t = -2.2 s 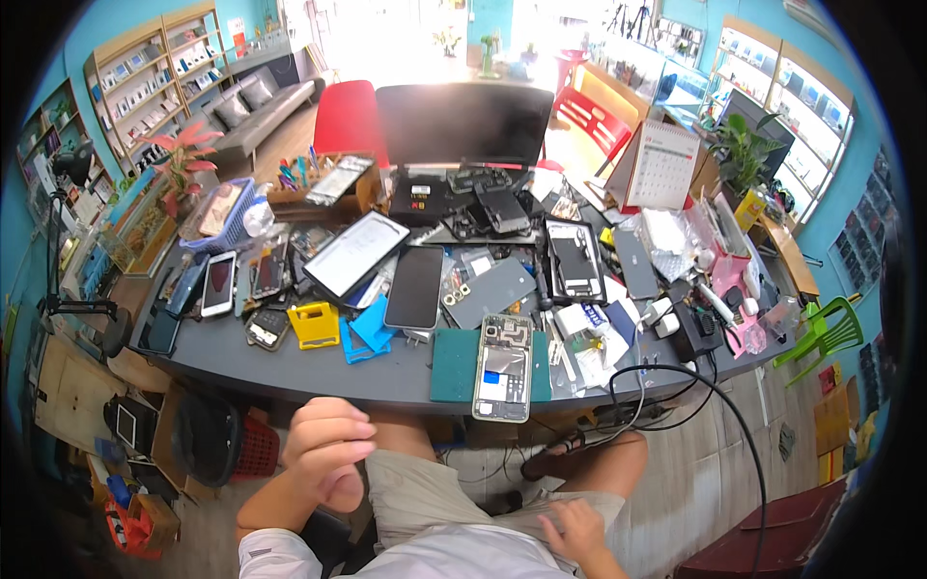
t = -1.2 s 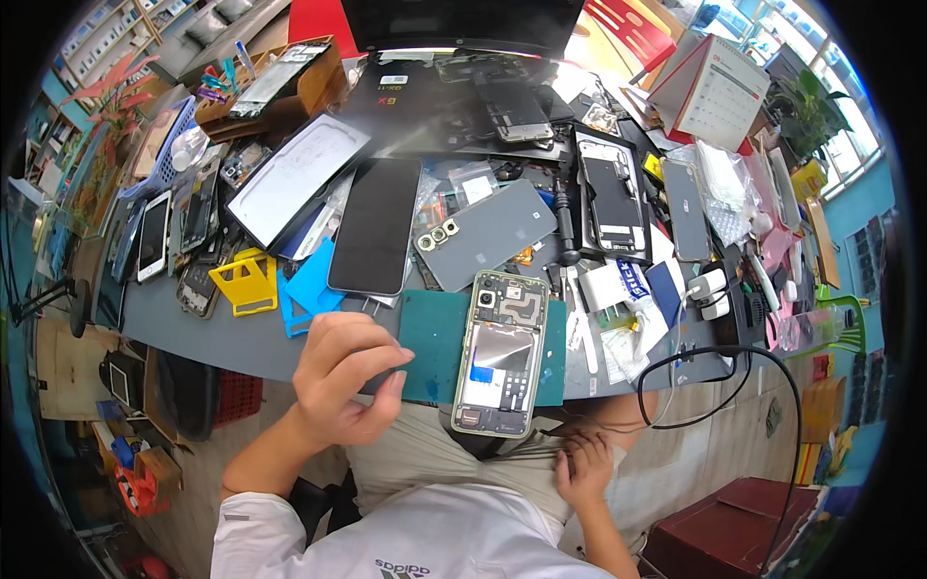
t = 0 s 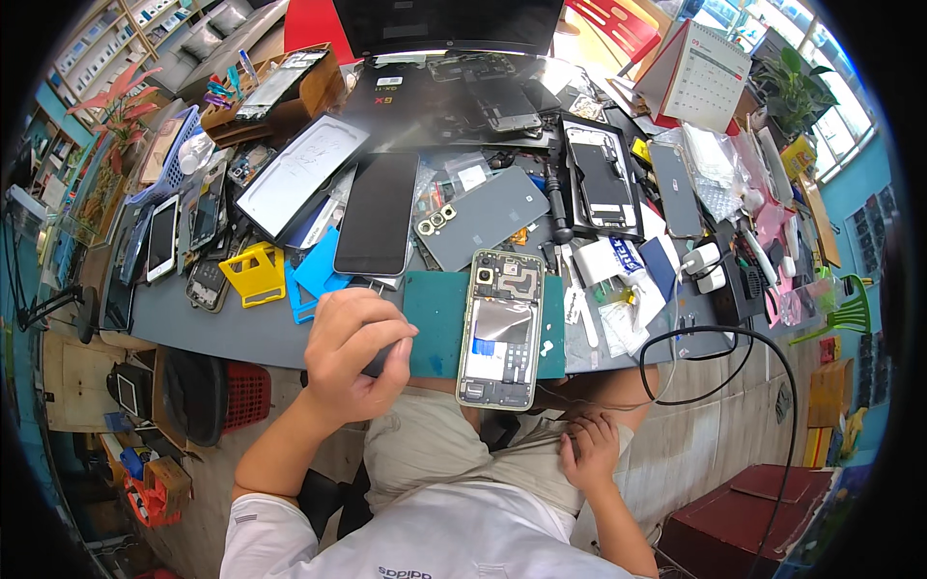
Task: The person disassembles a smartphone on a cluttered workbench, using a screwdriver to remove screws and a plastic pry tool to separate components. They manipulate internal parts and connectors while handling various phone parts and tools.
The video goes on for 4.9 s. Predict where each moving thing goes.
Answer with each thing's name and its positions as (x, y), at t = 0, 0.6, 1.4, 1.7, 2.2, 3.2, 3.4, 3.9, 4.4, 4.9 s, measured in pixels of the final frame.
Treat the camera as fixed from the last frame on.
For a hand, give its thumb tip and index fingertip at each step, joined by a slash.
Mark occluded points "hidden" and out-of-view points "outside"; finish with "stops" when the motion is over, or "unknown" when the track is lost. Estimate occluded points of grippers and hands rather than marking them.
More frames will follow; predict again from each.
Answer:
left hand: (393, 341)/(405, 332) (396, 349)/(408, 332) (405, 341)/(413, 328) (407, 343)/(415, 330) (407, 338)/(410, 329) (403, 348)/(413, 336) (404, 348)/(414, 335) (404, 354)/(416, 341) stops

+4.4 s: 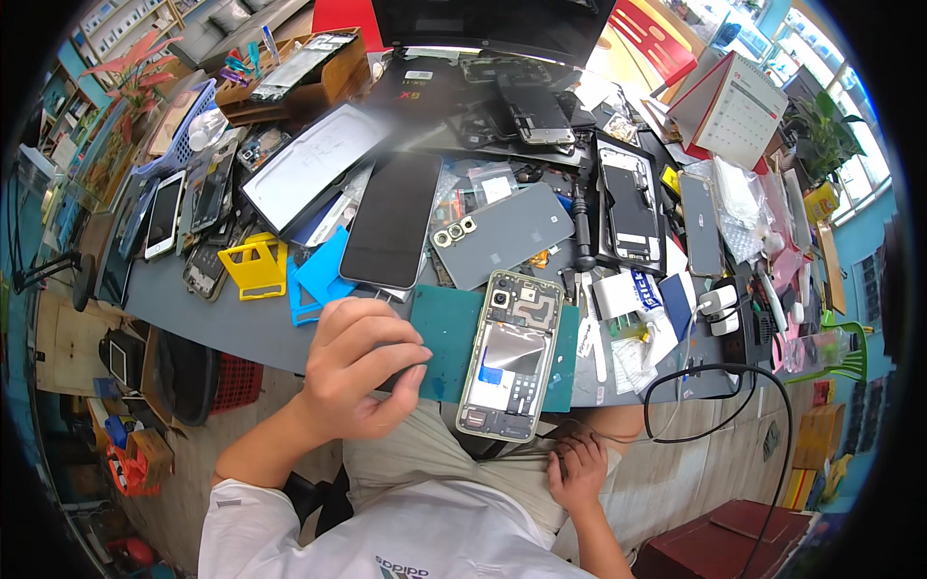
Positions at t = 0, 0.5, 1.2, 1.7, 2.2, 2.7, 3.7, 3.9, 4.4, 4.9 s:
black cable: (720, 366) (720, 366) (720, 366) (720, 366) (720, 366) (720, 366) (720, 366) (720, 366) (697, 481) (684, 507)
silver precision screwdriver: hidden hidden hidden hidden hidden hidden hidden hidden (781, 243) (817, 228)
left hand: (405, 369)/(421, 356) (405, 372)/(421, 359) (454, 429)/(503, 395) (448, 417)/(494, 391) (449, 421)/(496, 389) (459, 423)/(502, 389) (461, 431)/(503, 392) (503, 441)/(543, 412) (680, 494)/(693, 487) (665, 513)/(679, 504)
right hand: (553, 455)/(559, 448) (553, 456)/(559, 448) (634, 520)/(645, 521) (783, 312)/(786, 309) (647, 334)/(636, 304) (763, 277)/(770, 276) (764, 263)/(770, 264) (763, 256)/(765, 263) (766, 242)/(776, 239) (807, 217)/(800, 227)

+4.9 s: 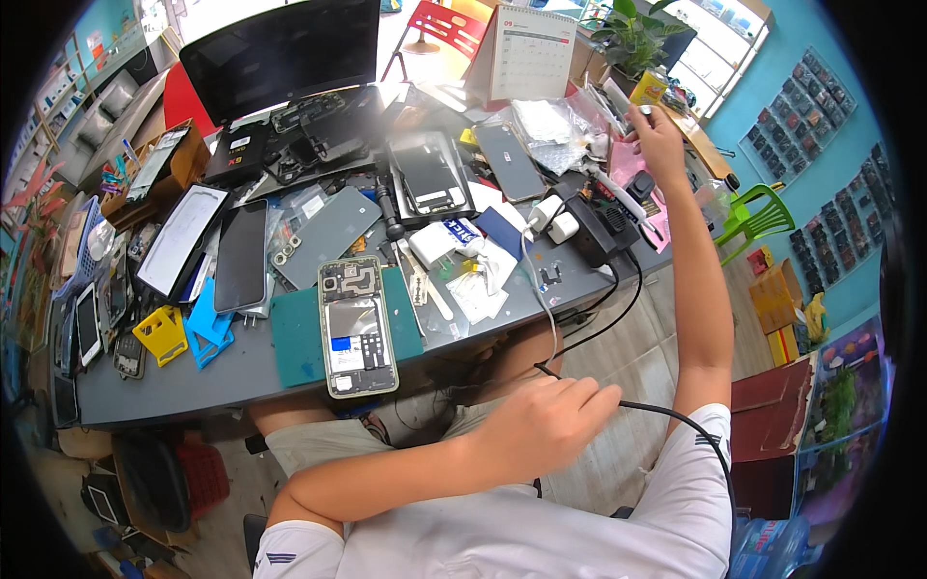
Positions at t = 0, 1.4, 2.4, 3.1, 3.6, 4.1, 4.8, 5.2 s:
black cable: (626, 404) (529, 396) (549, 499) (679, 381) (636, 429) (634, 343) stops
silver precision screwdriver: (645, 111) hidden hidden (714, 427) (768, 279) (728, 195) (458, 305) (429, 262)
left hand: (598, 415)/(602, 399) (503, 399)/(507, 384) (607, 367)/(619, 352) (462, 414)/(483, 387) (446, 507)/(471, 482) (316, 433)/(333, 415) (350, 400)/(350, 361) (362, 405)/(359, 360)
right hand: (628, 107)/(628, 120) (494, 392)/(496, 385) (632, 411)/(621, 422) (757, 401)/(747, 371) (802, 308)/(786, 267) (791, 99)/(717, 145) (459, 288)/(444, 287) (388, 293)/(407, 245)

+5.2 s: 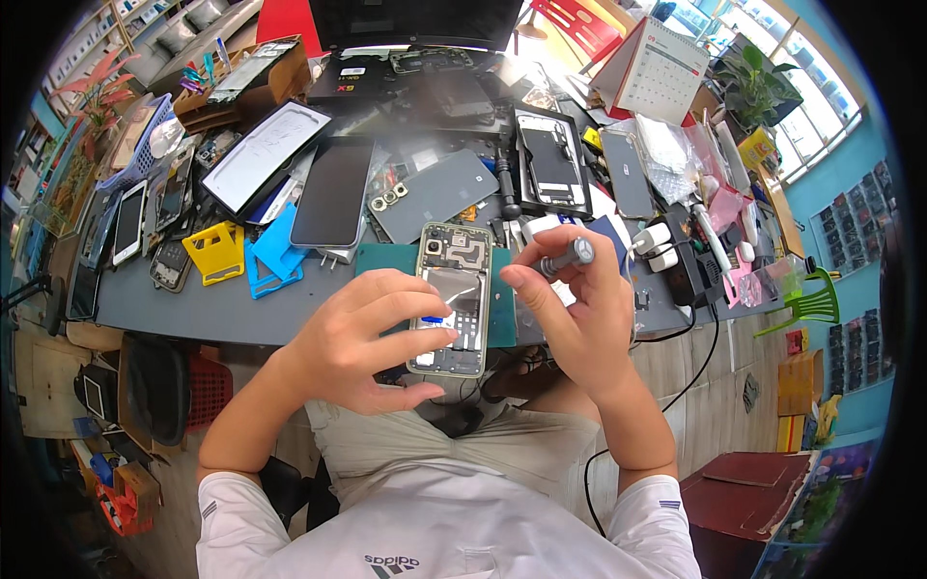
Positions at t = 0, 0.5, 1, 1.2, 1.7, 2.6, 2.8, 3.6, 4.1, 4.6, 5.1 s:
silver precision screwdriver: (566, 259) (577, 237) (604, 270) (591, 254) (591, 254) (591, 254) (591, 254) (591, 254) (591, 254) hidden hidden
dark gray precision screwdriver: hidden hidden hidden hidden hidden (701, 223) (711, 221) (700, 236) (477, 264) (560, 237) (543, 241)
left hand: (430, 381)/(449, 335) (416, 344)/(426, 306) (416, 354)/(429, 310) (440, 394)/(452, 321) (438, 402)/(445, 318) (436, 396)/(447, 316) (437, 401)/(447, 320) (426, 330)/(432, 289) (463, 296)/(479, 275) (442, 349)/(447, 304) (465, 376)/(464, 305)
right hand: (503, 275)/(539, 233) (543, 240)/(572, 213) (595, 260)/(605, 249) (559, 256)/(592, 230) (710, 208)/(718, 207) (712, 243)/(712, 236) (719, 230)/(716, 224) (712, 273)/(690, 240) (455, 337)/(440, 303) (539, 245)/(572, 173) (518, 256)/(535, 216)

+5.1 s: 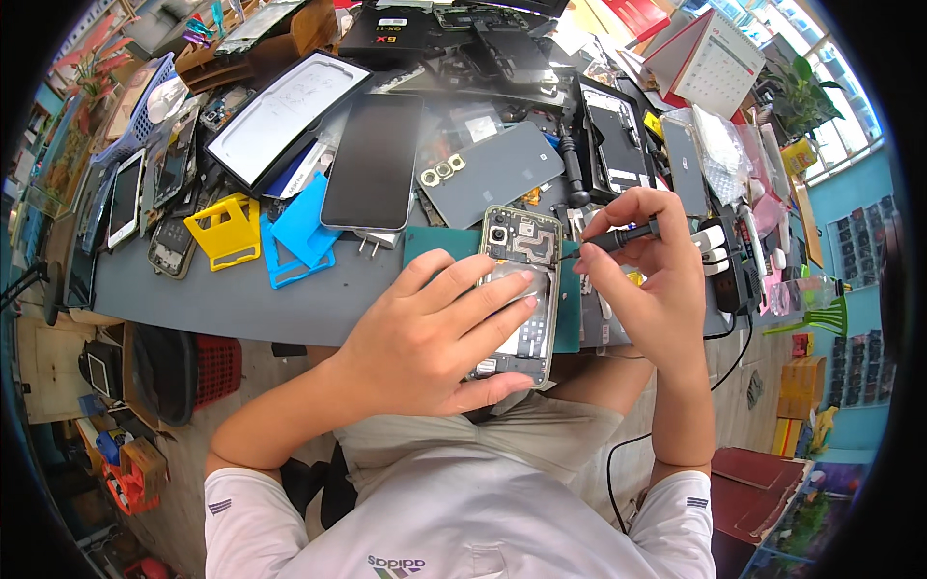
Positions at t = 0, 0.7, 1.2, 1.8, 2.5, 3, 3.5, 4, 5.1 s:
dark gray precision screwdriver: (614, 239) (598, 241) (598, 228) (582, 238) (587, 240) (596, 232) (609, 241) (600, 246) (663, 253)
left hand: (519, 381)/(525, 304) (477, 343)/(510, 301) (479, 338)/(506, 297) (480, 338)/(506, 300) (528, 256)/(534, 240) (544, 263)/(548, 242) (538, 260)/(548, 247) (549, 267)/(550, 243) (538, 257)/(544, 245)
right hand: (587, 253)/(609, 210) (569, 245)/(594, 216) (566, 244)/(598, 223) (564, 249)/(579, 213) (563, 253)/(592, 223) (573, 253)/(593, 219) (576, 261)/(597, 225) (572, 269)/(591, 223) (632, 260)/(667, 237)

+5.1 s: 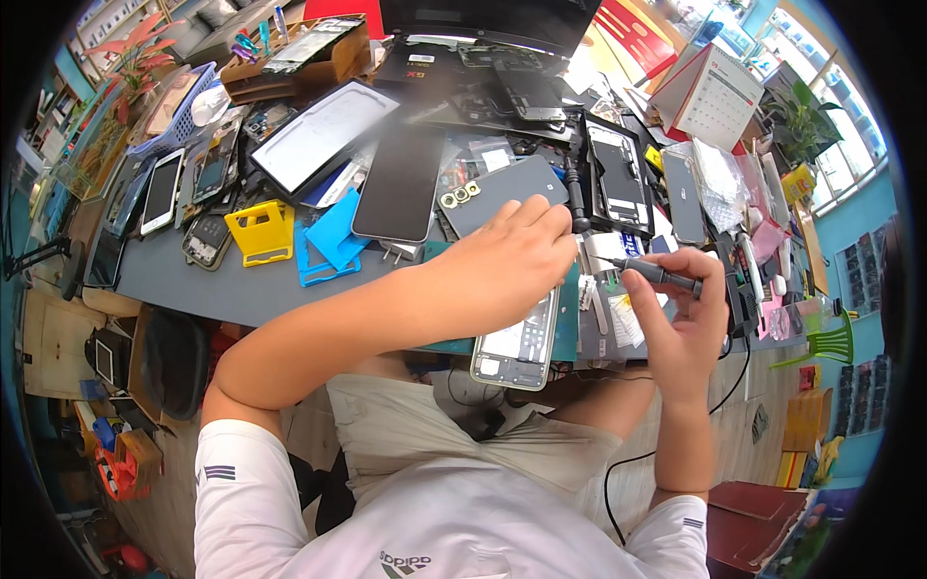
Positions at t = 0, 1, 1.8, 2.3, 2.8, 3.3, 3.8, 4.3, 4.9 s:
dark gray precision screwdriver: (655, 272) (637, 300) (637, 271) (612, 244) (589, 217) (588, 215) (588, 219) (583, 225) (593, 217)
left hand: (542, 277)/(548, 265) (496, 186)/(491, 176) (525, 217)/(528, 196) (538, 289)/(541, 238) (539, 287)/(543, 238) (542, 289)/(543, 239) (541, 288)/(541, 241) (537, 289)/(545, 240) (552, 253)/(550, 231)
right hand: (627, 279)/(658, 258) (611, 303)/(648, 287) (609, 273)/(638, 256) (589, 248)/(616, 232) (571, 222)/(592, 206) (568, 240)/(582, 209) (575, 241)/(582, 208) (571, 239)/(582, 202) (573, 246)/(589, 209)

